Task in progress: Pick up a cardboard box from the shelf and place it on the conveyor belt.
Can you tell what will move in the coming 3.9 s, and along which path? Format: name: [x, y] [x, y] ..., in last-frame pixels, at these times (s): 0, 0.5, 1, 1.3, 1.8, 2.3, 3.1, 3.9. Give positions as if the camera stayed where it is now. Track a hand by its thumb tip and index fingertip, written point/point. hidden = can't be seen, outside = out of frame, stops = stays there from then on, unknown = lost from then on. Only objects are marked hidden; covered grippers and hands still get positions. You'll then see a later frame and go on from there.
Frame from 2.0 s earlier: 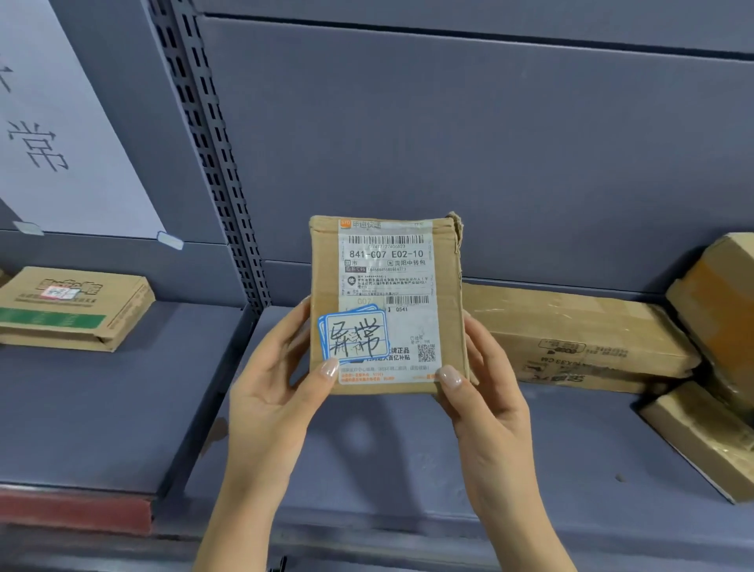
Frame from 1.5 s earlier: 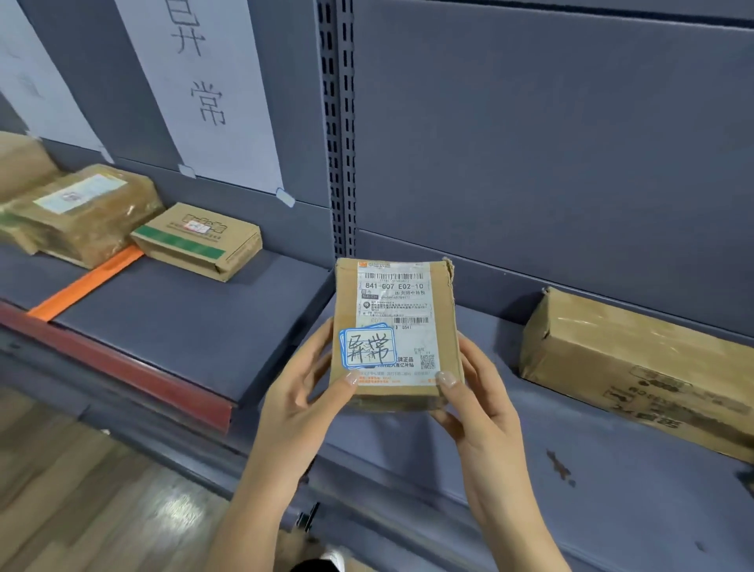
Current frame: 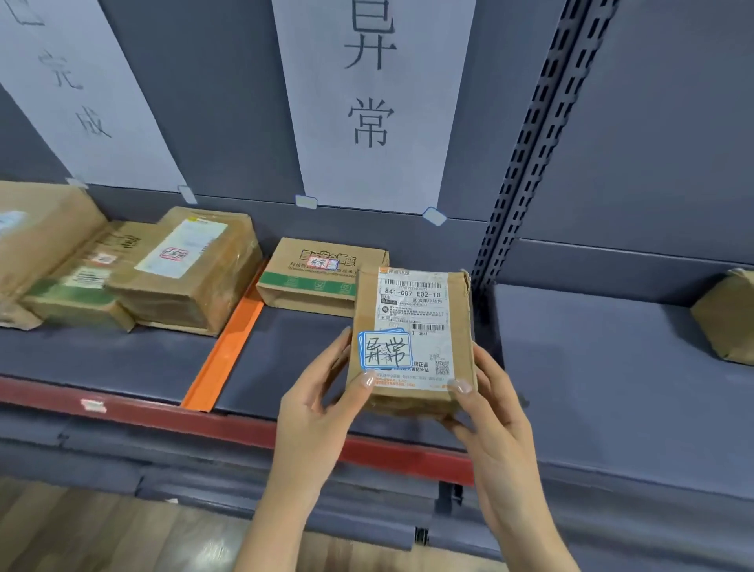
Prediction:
small cardboard box with blue-edged sticker: [411, 340] [395, 330] [428, 296] [431, 288] [413, 283] [404, 270] [420, 256] [433, 299]
left hand: [384, 372]/[358, 327] [361, 367]/[352, 320] [399, 333]/[386, 296] [411, 321]/[393, 284] [383, 285]/[363, 261] [343, 263]/[364, 256] [368, 269]/[373, 260] [404, 315]/[399, 291]
right hand: [454, 385]/[462, 341] [429, 372]/[447, 335] [465, 337]/[469, 306] [464, 331]/[471, 302] [467, 307]/[462, 284] [477, 278]/[458, 254] [452, 313]/[466, 285] [470, 332]/[478, 307]

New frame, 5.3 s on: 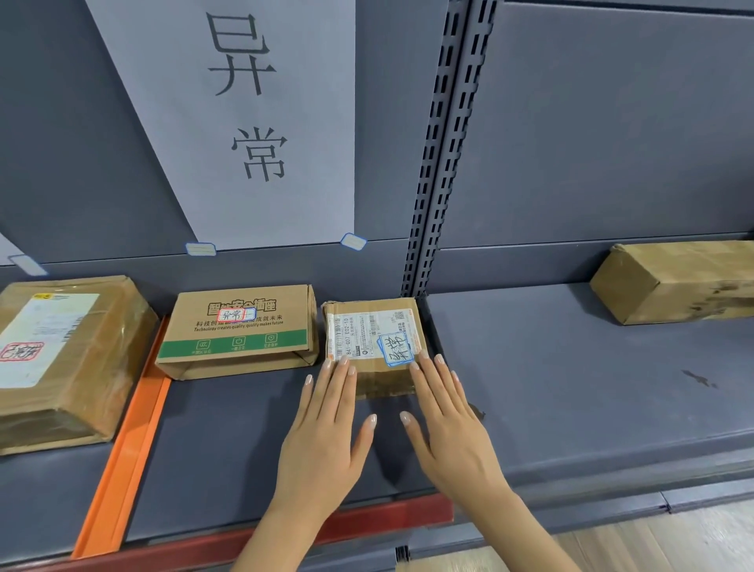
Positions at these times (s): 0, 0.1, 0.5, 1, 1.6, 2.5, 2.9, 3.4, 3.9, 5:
small cardboard box with blue-edged sticker: [375, 346] [372, 342] [365, 324] [361, 313] [361, 310] [350, 307] [350, 307] [350, 307] [350, 307] hidden
left hand: [371, 411]/[347, 370] [370, 403]/[346, 367] [365, 375]/[340, 343] [358, 362]/[336, 326] [355, 351]/[339, 311] [447, 360]/[447, 316] [527, 382]/[512, 337] [740, 429]/[683, 370] outside outside
right hand: [404, 405]/[417, 356] [403, 401]/[413, 351] [396, 378]/[406, 328] [386, 359]/[403, 311] [387, 351]/[399, 307] [528, 397]/[562, 363] [617, 422]/[643, 386] outside outside outside

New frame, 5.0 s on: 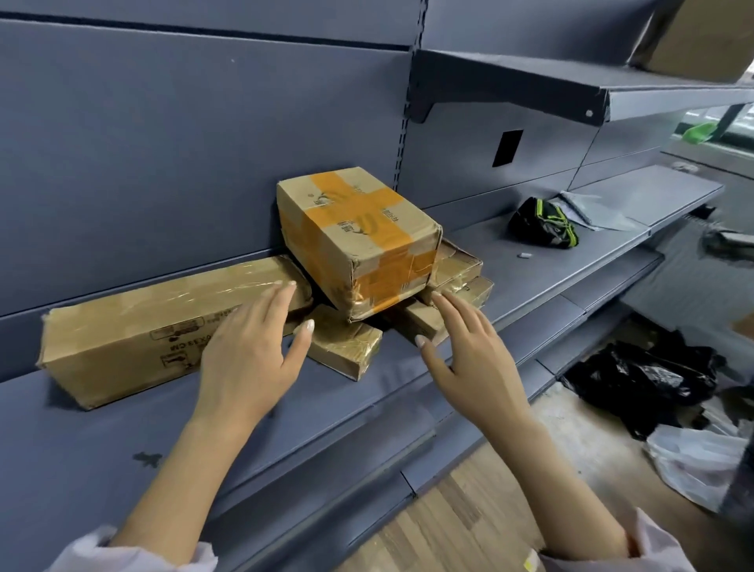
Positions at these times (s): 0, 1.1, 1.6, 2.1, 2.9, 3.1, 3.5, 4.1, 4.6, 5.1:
cardboard box with crossed orange tape: [359, 242] [359, 242] [359, 242] [363, 242] [369, 231] [375, 235] [380, 258] [375, 272] [360, 286] [354, 268]
left hand: [306, 323]/[287, 292] [381, 265]/[333, 245] [376, 249]/[327, 241] [382, 253]/[333, 237] [416, 272]/[351, 249] [432, 263]/[346, 246] [346, 224]/[249, 198] [354, 249]/[287, 244] [324, 270]/[272, 261] [309, 272]/[261, 274]
right hand: [421, 333]/[432, 293] [447, 249]/[438, 221] [427, 236]/[414, 215] [422, 241]/[418, 216] [453, 234]/[436, 209] [467, 233]/[443, 212] [487, 239]/[470, 210] [485, 239]/[458, 210] [471, 243]/[435, 230] [477, 263]/[448, 221]

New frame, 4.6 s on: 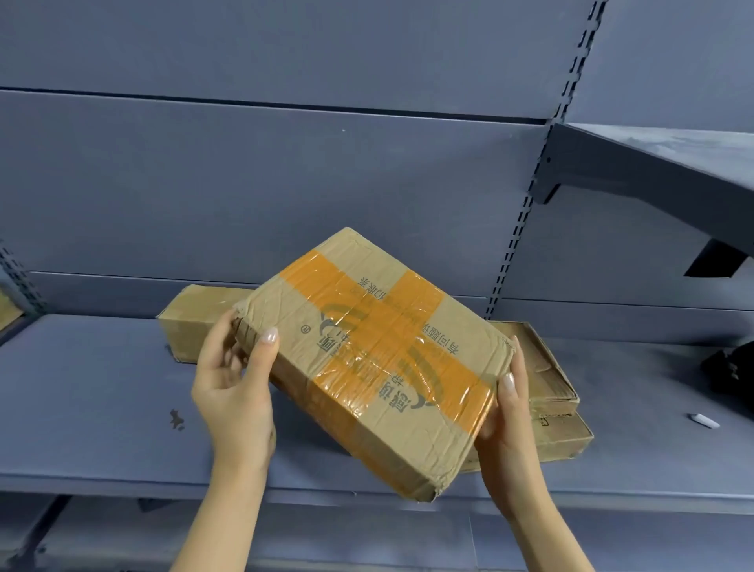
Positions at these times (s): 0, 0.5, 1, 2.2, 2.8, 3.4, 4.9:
cardboard box with crossed orange tape: [375, 360] [371, 338] [396, 326] [383, 364] [402, 379] [410, 391] [422, 366]
left hand: [273, 332]/[244, 306] [272, 328]/[239, 314] [325, 371]/[267, 296] [303, 405]/[275, 300] [322, 433]/[290, 297] [329, 511]/[291, 298] [322, 390]/[316, 278]
right hand: [485, 369]/[491, 333] [448, 400]/[485, 329] [500, 367]/[518, 307] [459, 404]/[508, 292] [473, 383]/[495, 313] [488, 372]/[496, 312] [507, 357]/[506, 288]

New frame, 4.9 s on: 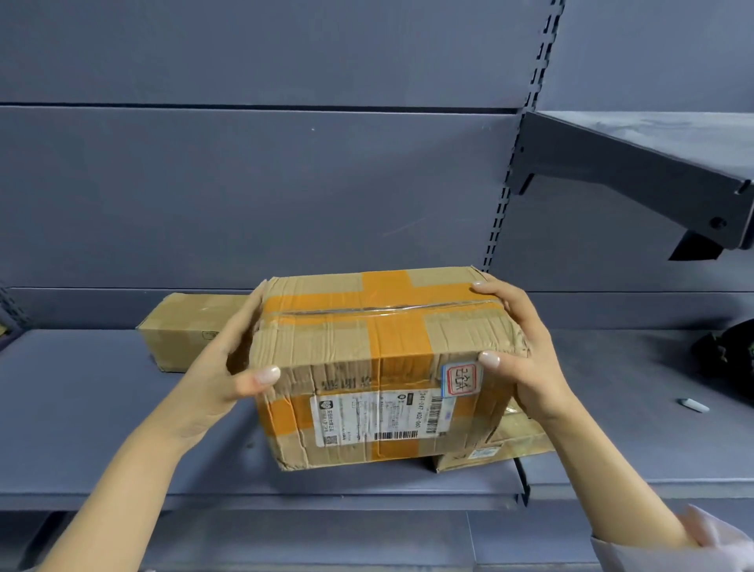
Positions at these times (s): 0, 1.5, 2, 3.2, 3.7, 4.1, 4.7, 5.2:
cardboard box with crossed orange tape: [386, 366] [409, 441] [420, 365] [371, 323] [383, 314] [390, 346] [367, 397] [366, 356]
left hand: [276, 396]/[283, 281] [306, 394]/[315, 298] [355, 438]/[328, 328] [306, 373]/[301, 327] [334, 414]/[309, 321] [235, 311]/[246, 236] [268, 338]/[293, 263] [253, 324]/[259, 283]
right hand: [475, 352]/[474, 282] [452, 384]/[427, 308] [484, 327]/[465, 290] [442, 417]/[449, 339] [462, 394]/[456, 331] [510, 384]/[473, 324] [507, 369]/[464, 309] [495, 355]/[479, 304]

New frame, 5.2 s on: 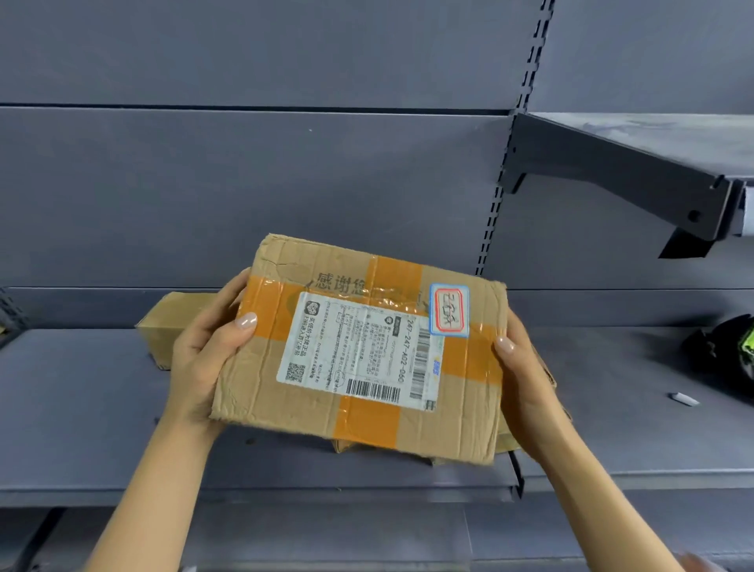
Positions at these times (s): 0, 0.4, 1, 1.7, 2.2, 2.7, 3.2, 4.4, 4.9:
cardboard box with crossed orange tape: [363, 349] [362, 334] [381, 359] [391, 376] [384, 322] [402, 326] [387, 312] [71, 531] outside
left hand: [252, 318]/[258, 278] [255, 335]/[239, 301] [242, 378]/[256, 307] [262, 405]/[296, 329] [297, 396]/[289, 331] [324, 416]/[305, 339] [304, 428]/[279, 333] outside outside
right hand: [486, 345]/[473, 299] [468, 371]/[460, 333] [504, 325]/[491, 285] [503, 297]/[486, 257] [465, 380]/[455, 315] [471, 393]/[458, 325] [471, 375]/[445, 313] [181, 530]/[175, 453] outside

